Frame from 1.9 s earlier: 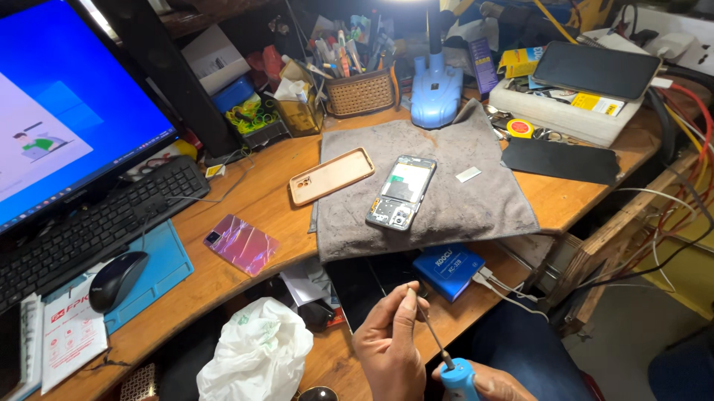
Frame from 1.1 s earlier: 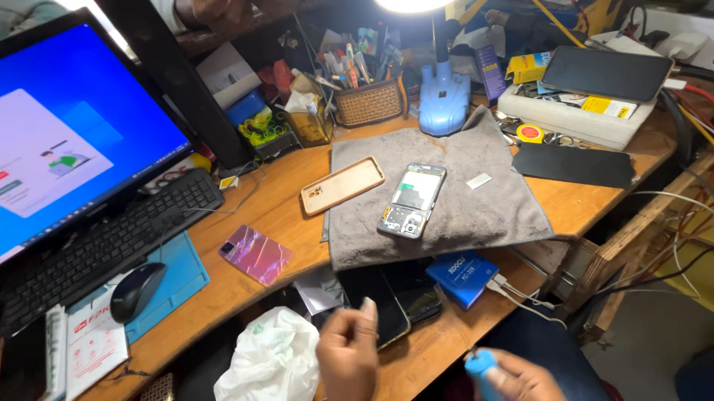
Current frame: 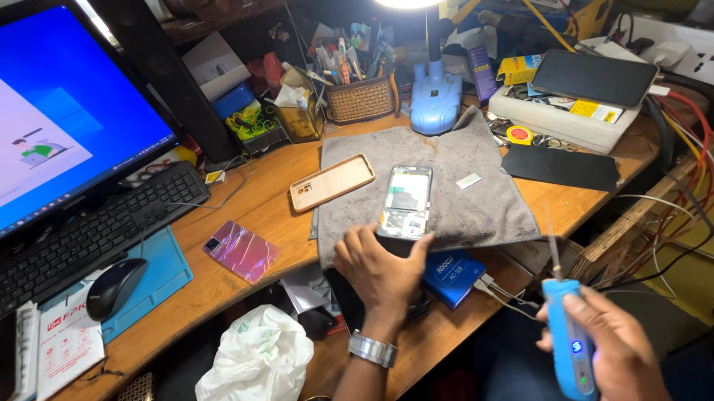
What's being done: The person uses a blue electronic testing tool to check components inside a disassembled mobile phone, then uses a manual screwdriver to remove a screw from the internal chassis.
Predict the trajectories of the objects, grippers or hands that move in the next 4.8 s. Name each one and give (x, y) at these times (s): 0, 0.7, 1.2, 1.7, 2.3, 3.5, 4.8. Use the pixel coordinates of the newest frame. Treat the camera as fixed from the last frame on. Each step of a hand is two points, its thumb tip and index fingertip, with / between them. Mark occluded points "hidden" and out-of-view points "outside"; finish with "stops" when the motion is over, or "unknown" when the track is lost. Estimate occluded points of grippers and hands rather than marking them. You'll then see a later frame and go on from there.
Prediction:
blue electric tool with thin metal rod: (569, 334) (434, 335) (416, 324) (411, 322) (415, 319) (419, 313) (414, 313)
left hand: (432, 239)/(378, 228) (384, 187)/(378, 182) (391, 193)/(383, 183) stops
right hand: (574, 303)/(549, 293) (443, 290)/(409, 305) (423, 283)/(392, 299) (420, 282)/(385, 295) (422, 281)/(389, 294) (425, 272)/(391, 286) (422, 270)/(387, 285)

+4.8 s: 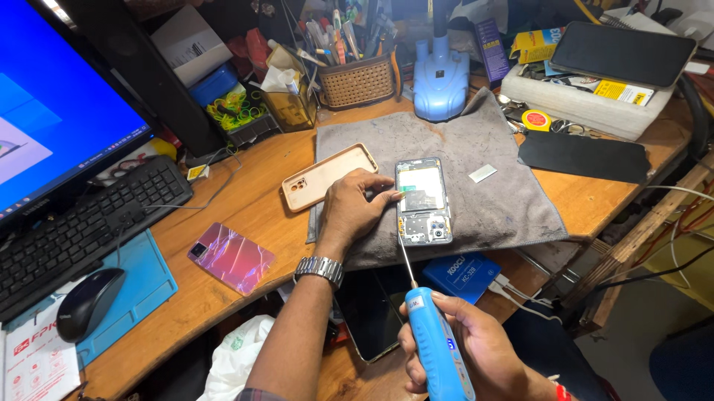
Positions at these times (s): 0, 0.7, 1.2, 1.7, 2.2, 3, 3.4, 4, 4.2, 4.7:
blue electric tool with thin metal rod: (433, 341) (432, 339) (432, 336) (432, 333) (432, 330) (428, 323) stops
right hand: (439, 289)/(400, 308) (438, 289)/(400, 305) (439, 285)/(401, 305) (441, 282)/(401, 303) (439, 280)/(400, 301) (433, 271)/(398, 288) (432, 267)/(398, 285) (433, 265)/(400, 282) (432, 266)/(400, 282) (428, 271)/(397, 287)

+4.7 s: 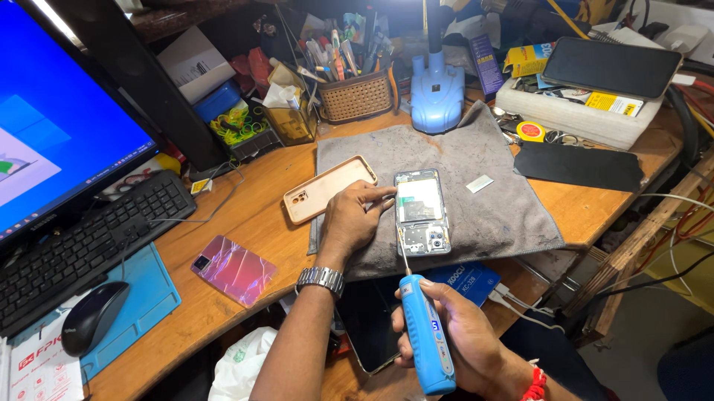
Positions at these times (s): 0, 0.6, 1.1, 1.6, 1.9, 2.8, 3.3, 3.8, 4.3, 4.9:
left hand: (392, 202)/(396, 189) (392, 203)/(396, 190) (392, 202)/(396, 190) (393, 198)/(390, 213) (397, 205)/(394, 214) (384, 185)/(395, 191) (374, 177)/(393, 194) stops

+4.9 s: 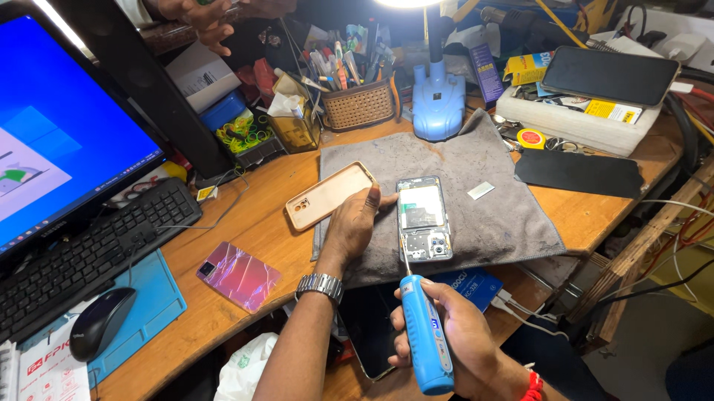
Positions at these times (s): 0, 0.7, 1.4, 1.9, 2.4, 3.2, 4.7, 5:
left hand: (374, 185)/(394, 200) (373, 184)/(394, 202) (370, 186)/(394, 203) (371, 185)/(394, 201) (369, 185)/(395, 201) (370, 185)/(395, 199) (406, 220)/(398, 202) (407, 220)/(398, 201)

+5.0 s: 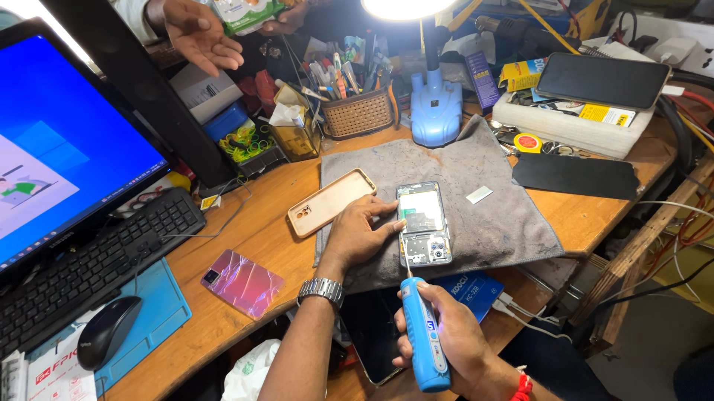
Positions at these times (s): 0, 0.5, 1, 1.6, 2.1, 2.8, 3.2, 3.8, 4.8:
blue electric tool with thin metal rod: (424, 330) (465, 311) (575, 329) (561, 302) (559, 303) (553, 304) (552, 303) (550, 304) (542, 302)
disassembled phone with exposed internals: (424, 224) (420, 224) (422, 220) (454, 226) stops
left hand: (404, 226)/(395, 207) (391, 216)/(391, 201) (436, 262)/(386, 231) (404, 212)/(391, 201) (441, 248)/(403, 206) (449, 257)/(408, 205) (448, 257)/(408, 205) (452, 257)/(408, 204) (454, 255)/(408, 205)
right hand: (425, 284)/(400, 298) (470, 272)/(438, 282) (550, 287)/(532, 301) (521, 293)/(539, 290) (518, 294)/(539, 289) (511, 291)/(526, 287) (511, 293)/(522, 283) (516, 303)/(528, 289) (521, 305)/(519, 288)

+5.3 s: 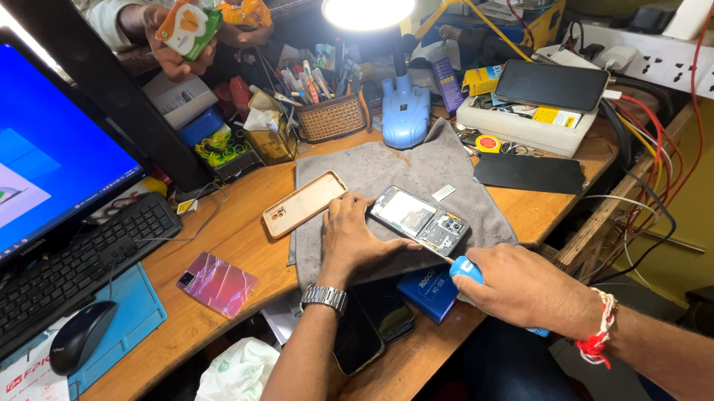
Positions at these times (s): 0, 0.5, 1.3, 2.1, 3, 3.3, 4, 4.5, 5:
right hand: (466, 292)/(470, 276) (458, 284)/(473, 275) (454, 283)/(472, 276) (451, 277)/(469, 277) (454, 278)/(470, 274) (452, 276)/(473, 275) (450, 272)/(469, 273) stops

